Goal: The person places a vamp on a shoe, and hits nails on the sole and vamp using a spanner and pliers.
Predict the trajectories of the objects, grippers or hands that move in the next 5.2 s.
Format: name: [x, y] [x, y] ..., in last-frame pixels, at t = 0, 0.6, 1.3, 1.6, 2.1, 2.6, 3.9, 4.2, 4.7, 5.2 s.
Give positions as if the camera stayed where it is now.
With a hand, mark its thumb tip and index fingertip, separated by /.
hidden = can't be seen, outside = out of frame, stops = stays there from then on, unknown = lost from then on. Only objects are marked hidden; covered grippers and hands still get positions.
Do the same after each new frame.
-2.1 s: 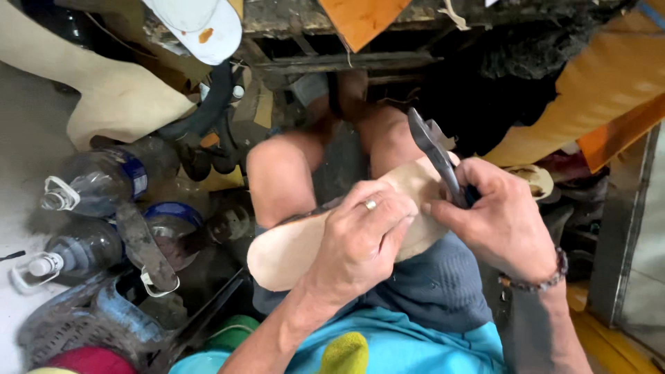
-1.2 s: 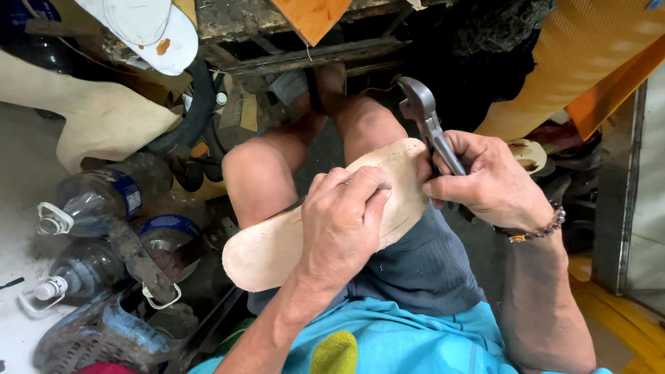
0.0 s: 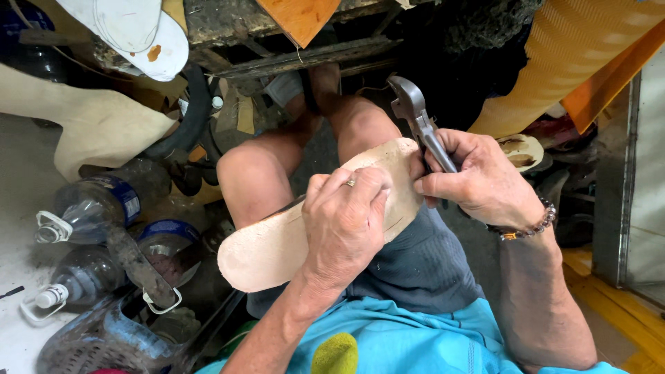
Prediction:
shoe last with pale sole: [289, 237] [290, 236] [295, 237] [294, 239] [294, 238] [293, 242] [298, 240] [301, 252] [301, 237] [301, 247]
metal lasting pliers: [422, 125] [456, 211] [428, 222] [531, 227] [478, 209] [506, 227] [514, 229] [612, 293] [488, 225] [424, 221]
left hand: [383, 189]/[383, 189] [380, 182]/[387, 155] [385, 182]/[386, 151] [389, 181]/[389, 148] [385, 182]/[387, 150] [379, 205]/[382, 148] [392, 213]/[400, 165] [397, 219]/[404, 166] [395, 218]/[402, 166] [392, 224]/[401, 172]
right hand: [416, 188]/[422, 177] [431, 262]/[445, 255] [416, 260]/[436, 263] [465, 278]/[475, 273] [436, 261]/[451, 255] [446, 268]/[452, 266] [446, 272]/[458, 279] [484, 290]/[486, 286] [433, 272]/[447, 272] [419, 256]/[436, 253]

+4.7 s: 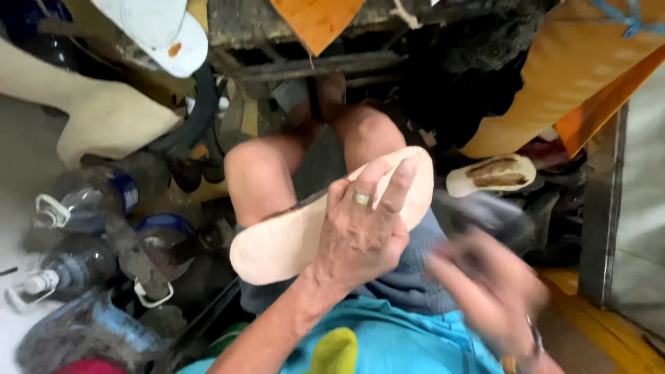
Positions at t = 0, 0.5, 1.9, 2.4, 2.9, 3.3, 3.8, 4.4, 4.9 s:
shoe last with pale sole: [306, 232] [306, 241] [350, 183] [314, 227] [303, 238] [341, 270] [405, 257] [390, 257] [382, 245]
metal lasting pliers: [483, 226] [422, 225] outside stops
left hand: [395, 219]/[406, 167] [392, 224]/[405, 173] [384, 226]/[371, 230] [361, 253]/[281, 206] [318, 259]/[260, 188] [297, 291]/[361, 239] [369, 285]/[388, 235] [339, 232]/[362, 235] [335, 221]/[344, 238]
right hand: [430, 270]/[444, 270] [417, 257]/[433, 255] [402, 163]/[394, 138] [379, 195]/[377, 190] [399, 204]/[402, 193] [385, 235]/[370, 185] [444, 231]/[420, 186] [429, 203]/[423, 211] [411, 112]/[403, 100]

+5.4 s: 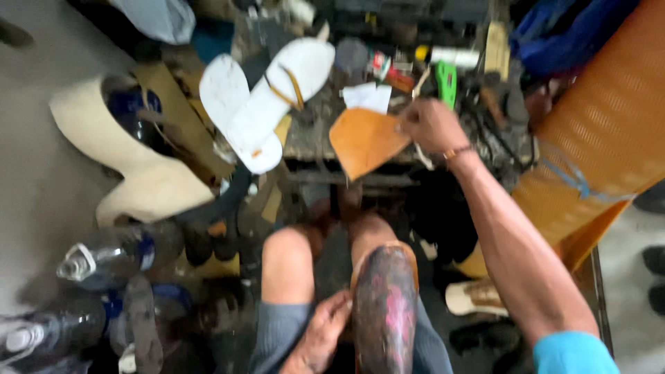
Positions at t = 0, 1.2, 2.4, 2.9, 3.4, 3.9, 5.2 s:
shoe last with pale sole: [384, 306] hidden [398, 274] [398, 274] [398, 274] [386, 280] [311, 303]
orange leather vamp: [366, 140] hidden [393, 372] [392, 336] [397, 317] [386, 340] [334, 357]
right hand: [401, 128]/[406, 124] [449, 313]/[456, 289] [441, 368]/[427, 289] [427, 319]/[443, 308] [426, 300]/[440, 280] [412, 304]/[423, 281] [351, 310]/[361, 294]

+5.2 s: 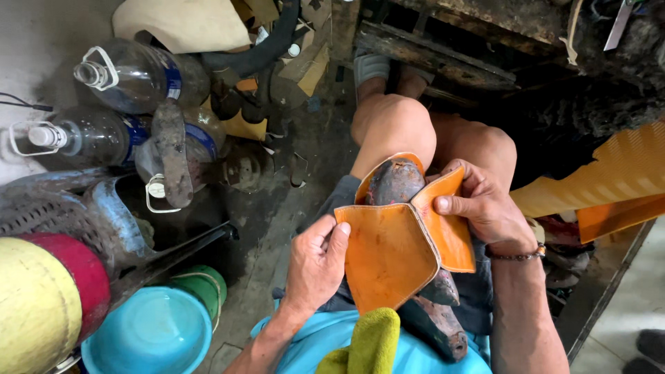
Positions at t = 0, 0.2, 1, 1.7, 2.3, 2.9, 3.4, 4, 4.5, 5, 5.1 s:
shoe last with pale sole: [395, 184] [395, 181] [385, 182] [383, 185] [385, 182] [380, 176] [383, 173] [375, 181] [373, 182] [379, 171] [381, 172]
orange leather vamp: [405, 244] [402, 243] [401, 238] [397, 242] [398, 240] [409, 231] [404, 226] [384, 231] stops
left hand: [345, 227]/[329, 252] [343, 223]/[329, 248] [337, 227]/[339, 243] [335, 234]/[345, 240] [338, 230]/[340, 244] [355, 216]/[387, 209] [356, 217]/[388, 209] [337, 220]/[341, 216] [343, 211]/[340, 202] [378, 204]/[385, 188] [386, 207]/[395, 199]
right hand: [437, 204]/[448, 190] [435, 201]/[451, 190] [429, 189]/[441, 185] [425, 194]/[439, 189] [427, 190]/[436, 186] [418, 187]/[432, 182] [419, 222]/[435, 197] [398, 226]/[398, 214] stops

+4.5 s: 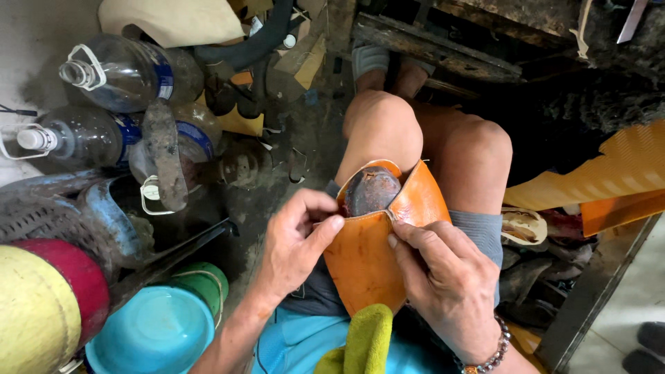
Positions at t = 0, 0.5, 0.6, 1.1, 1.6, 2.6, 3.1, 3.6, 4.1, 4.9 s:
shoe last with pale sole: [371, 192] [376, 182] [377, 183] [380, 180] [380, 185] [394, 181] [407, 169] [403, 168] [404, 169] [399, 168]
orange leather vamp: [379, 244] [386, 245] [384, 245] [388, 234] [386, 226] [400, 221] [403, 235] [402, 241] stops
left hand: [339, 220]/[336, 210] [376, 214]/[384, 198] [385, 217]/[394, 209] [388, 216]/[400, 209] outside/[463, 0] outside [411, 189]/[412, 189] [412, 202]/[413, 207] [412, 203]/[412, 209] [397, 207]/[409, 214]
right hand: [396, 236]/[395, 228] [396, 235]/[395, 227] [395, 235]/[395, 225] [393, 235]/[399, 216] [396, 234]/[406, 219] [411, 230]/[420, 215] [404, 235]/[415, 221] [401, 231]/[412, 221] [405, 231]/[413, 223] [402, 236]/[407, 219]

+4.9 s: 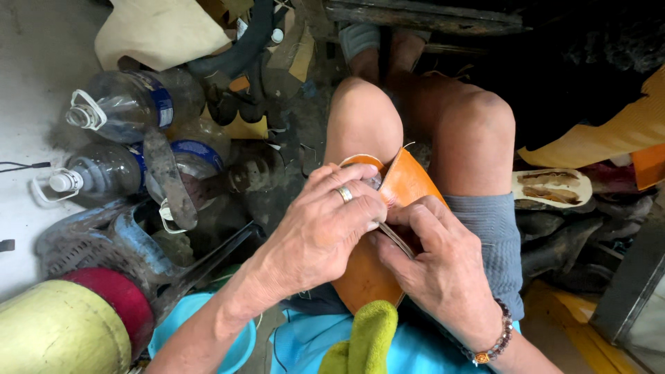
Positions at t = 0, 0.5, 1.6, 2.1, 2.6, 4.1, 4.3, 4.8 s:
shoe last with pale sole: [366, 169] [367, 170] [368, 171] [441, 297] [419, 295] [415, 306] [417, 310] [413, 305]
metal lasting pliers: hidden hidden hidden hidden hidden [467, 238] [501, 246] [463, 230]
orange leather vamp: [376, 249] [377, 251] [383, 241] [405, 234] [389, 235] [387, 248] stops
left hand: [363, 215]/[377, 220] [375, 212]/[383, 213] [374, 209]/[381, 220] [376, 219]/[382, 217] [377, 216]/[380, 212] [370, 214]/[375, 217] [370, 221]/[378, 215] [364, 225]/[375, 218]
right hand: [384, 238]/[386, 220] [384, 237]/[386, 220] [379, 258]/[385, 221] outside outside/[655, 2] [453, 299]/[448, 274] [501, 314]/[488, 284] [470, 274]/[470, 271]

